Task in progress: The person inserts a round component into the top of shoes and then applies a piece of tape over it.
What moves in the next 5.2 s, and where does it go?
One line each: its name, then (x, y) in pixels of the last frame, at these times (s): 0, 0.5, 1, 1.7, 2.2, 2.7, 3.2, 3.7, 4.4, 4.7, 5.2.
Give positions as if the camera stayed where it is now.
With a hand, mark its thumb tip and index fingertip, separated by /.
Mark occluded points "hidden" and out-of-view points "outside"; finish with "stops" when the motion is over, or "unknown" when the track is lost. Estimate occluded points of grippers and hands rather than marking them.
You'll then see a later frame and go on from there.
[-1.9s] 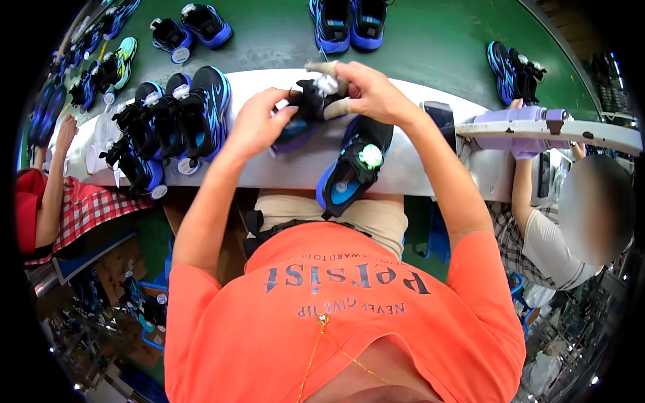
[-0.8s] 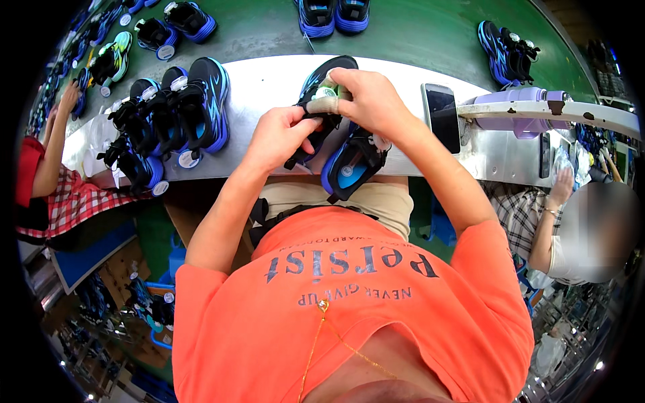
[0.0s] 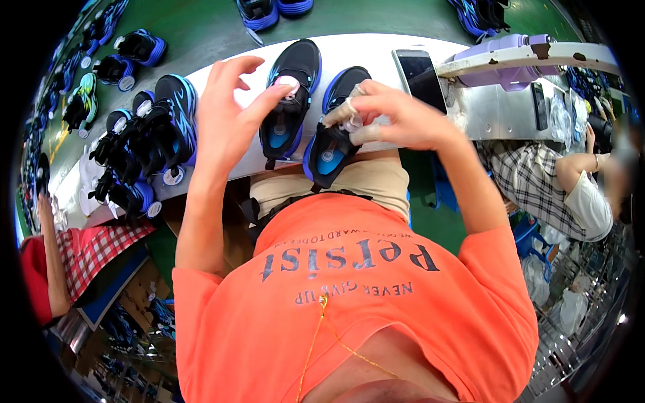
black and blue dial sneaker with tag: (289, 99) (297, 86) (297, 86) (297, 86) (297, 86) (297, 86) (305, 72) (307, 99) (305, 106) (313, 106) (322, 102)
black and blue dial sneaker: (337, 127) (343, 124) (341, 107) (349, 104) (353, 106) (355, 98) (345, 100) (345, 100) (345, 100) (345, 100) (357, 104)
left hand: (273, 79)/(263, 68) (328, 155)/(329, 158) (335, 138)/(348, 141) (338, 129)/(355, 134) (343, 127)/(360, 135) (342, 132)/(358, 141) (318, 74)/(309, 58) (307, 106)/(311, 79) (303, 102)/(303, 85) (306, 109)/(321, 85) (322, 157)/(297, 119)
right hand: (357, 142)/(334, 122) (340, 134)/(329, 113) (341, 119)/(337, 98) (350, 120)/(342, 98) (357, 121)/(350, 98) (362, 117)/(352, 91) (321, 31)/(320, 10) (285, 44)/(280, 35) (285, 45)/(279, 38) (297, 45)/(288, 36) (386, 99)/(387, 87)

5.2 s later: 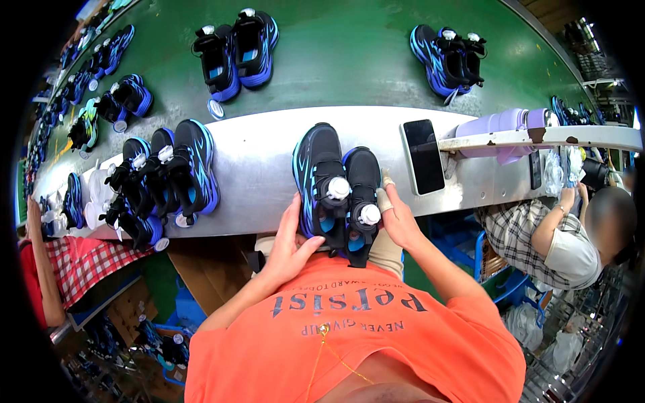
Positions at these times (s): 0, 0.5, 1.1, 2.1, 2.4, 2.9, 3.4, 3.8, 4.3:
black and blue dial sneaker with tag: (321, 183) (319, 28) stops
black and blue dial sneaker: (362, 204) (299, 91) stops
black and blue dial sneaker with tag: (217, 62) (212, 46) (253, 157) (253, 157) (253, 157) (253, 157) (253, 157) (253, 157) (262, 182)
black and blue dial sneaker: (255, 48) (253, 44) (314, 183) (320, 184) (320, 188) (321, 188) (318, 193) (314, 185) (324, 205)
left hand: (318, 240)/(296, 197) (246, 73)/(239, 56) (277, 202)/(281, 178) (295, 165)/(291, 162) (295, 176)/(293, 173) (312, 200)/(314, 203) (315, 205)/(321, 206) (308, 209)/(316, 209) (243, 184)/(240, 174)
right hand: (382, 187)/(383, 171) (371, 160)/(361, 152) (338, 166)/(333, 145) (326, 187)/(315, 167) (331, 187)/(315, 167) (328, 186)/(317, 166) (321, 199)/(323, 177) (322, 182)/(326, 171) (281, 183)/(242, 156)

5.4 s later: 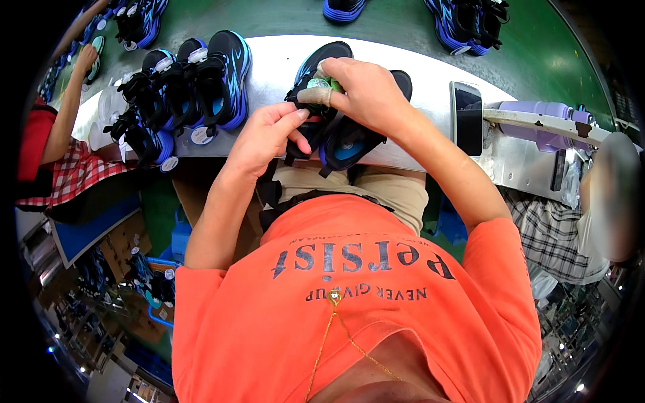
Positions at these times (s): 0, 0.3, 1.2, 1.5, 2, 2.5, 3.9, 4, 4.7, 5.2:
black and blue dial sneaker with tag: (315, 96) (321, 95) (325, 71) (325, 71) (325, 71) (325, 71) (325, 71) (325, 71) (315, 98) (313, 99)
black and blue dial sneaker: (361, 129) (361, 129) (367, 102) (367, 104) (370, 103) (375, 104) (378, 98) (379, 96) (372, 107) (372, 107)
left hand: (305, 113)/(316, 120) (311, 113)/(320, 121) (348, 119)/(346, 120) (360, 124)/(364, 130) (360, 125)/(365, 129) (369, 129)/(376, 135) (376, 126)/(382, 135) (369, 135)/(373, 145) (323, 91)/(336, 68) (322, 100)/(337, 78)
right hand: (323, 93)/(313, 72) (329, 94)/(323, 74) (368, 109)/(364, 84) (369, 109)/(366, 86) (372, 108)/(365, 87) (375, 115)/(369, 92) (377, 117)/(373, 100) (381, 110)/(377, 93) (315, 53)/(311, 48) (313, 52)/(311, 48)

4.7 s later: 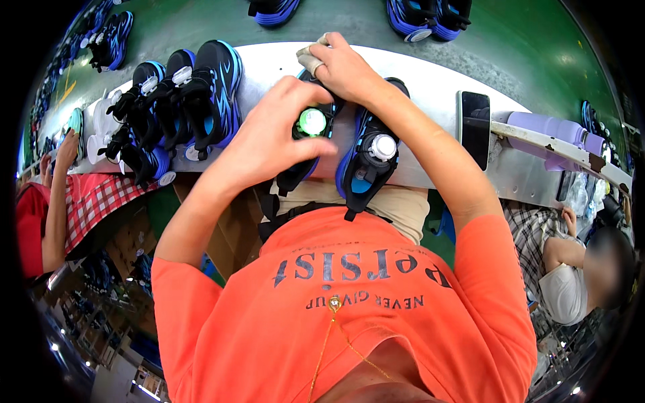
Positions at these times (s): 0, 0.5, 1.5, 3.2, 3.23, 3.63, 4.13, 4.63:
black and blue dial sneaker with tag: (307, 131) (305, 131) (308, 117) outside outside outside stops
black and blue dial sneaker: (372, 151) (372, 151) (372, 151) outside outside outside stops
black and blue dial sneaker with tag: (409, 16) (409, 16) (409, 16) outside outside (392, 9) (362, 57) (362, 59)
black and blue dial sneaker: (450, 18) (450, 18) (450, 18) outside outside (451, 5) (439, 73) (439, 78)
left hand: (316, 127)/(331, 99) (315, 139)/(332, 110) (320, 195)/(322, 170) (338, 7)/outside (351, 12)/outside outside/(449, 400) (446, 387)/(459, 357) (431, 387)/(431, 365)
right hand: (306, 62)/(303, 53) (305, 62)/(302, 53) (302, 60)/(298, 54) (393, 25)/(410, 12) (395, 26)/(410, 13) (405, 47)/(418, 34) (383, 108)/(398, 93) (376, 111)/(393, 95)

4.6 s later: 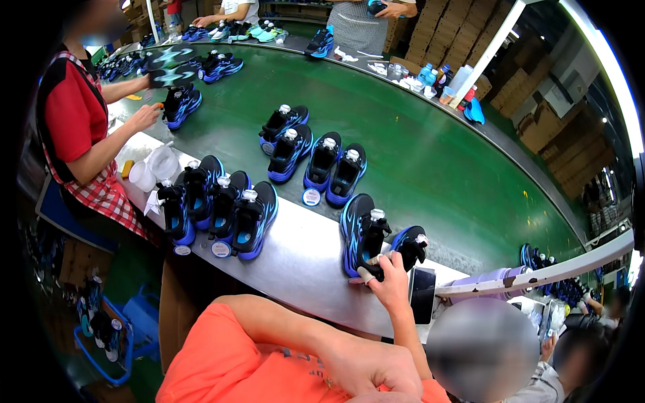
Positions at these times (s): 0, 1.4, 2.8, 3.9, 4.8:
black and blue dial sneaker with tag: (361, 235) (364, 235) (334, 237) (334, 237) (328, 260)
black and blue dial sneaker: (405, 249) (410, 248) (366, 290) (369, 287) (360, 296)
left hand: outside outside (349, 271)/(352, 266) (359, 295)/(361, 303) (320, 242)/(315, 244)
right hand: (362, 272)/(375, 262) (365, 268)/(378, 260) (367, 298)/(365, 276) (371, 289)/(374, 276) (342, 269)/(335, 252)

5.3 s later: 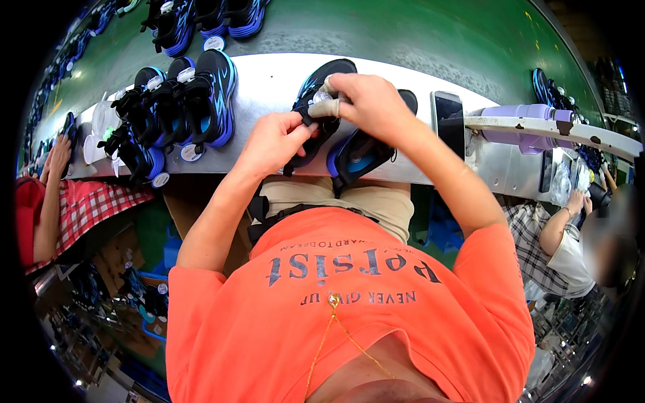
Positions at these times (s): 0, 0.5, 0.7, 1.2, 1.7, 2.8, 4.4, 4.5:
black and blue dial sneaker with tag: (317, 109) (322, 110) (321, 111) (320, 106) (330, 110) stops
black and blue dial sneaker: (367, 146) (367, 146) (367, 146) (367, 146) (384, 139) (389, 142) (393, 142) (388, 148)
left hand: (316, 126)/(316, 135) (316, 126)/(314, 135) (315, 126)/(311, 135) (312, 126)/(309, 133) (379, 148)/(377, 155) (383, 157)/(385, 166) (379, 165)/(384, 169) (365, 149)/(365, 147)
right hand: (331, 108)/(325, 89) (326, 112)/(321, 91) (328, 113)/(325, 94) (342, 95)/(342, 82) (391, 145)/(389, 119) (394, 150)/(392, 127) (394, 140)/(390, 120) (393, 122)/(388, 103)

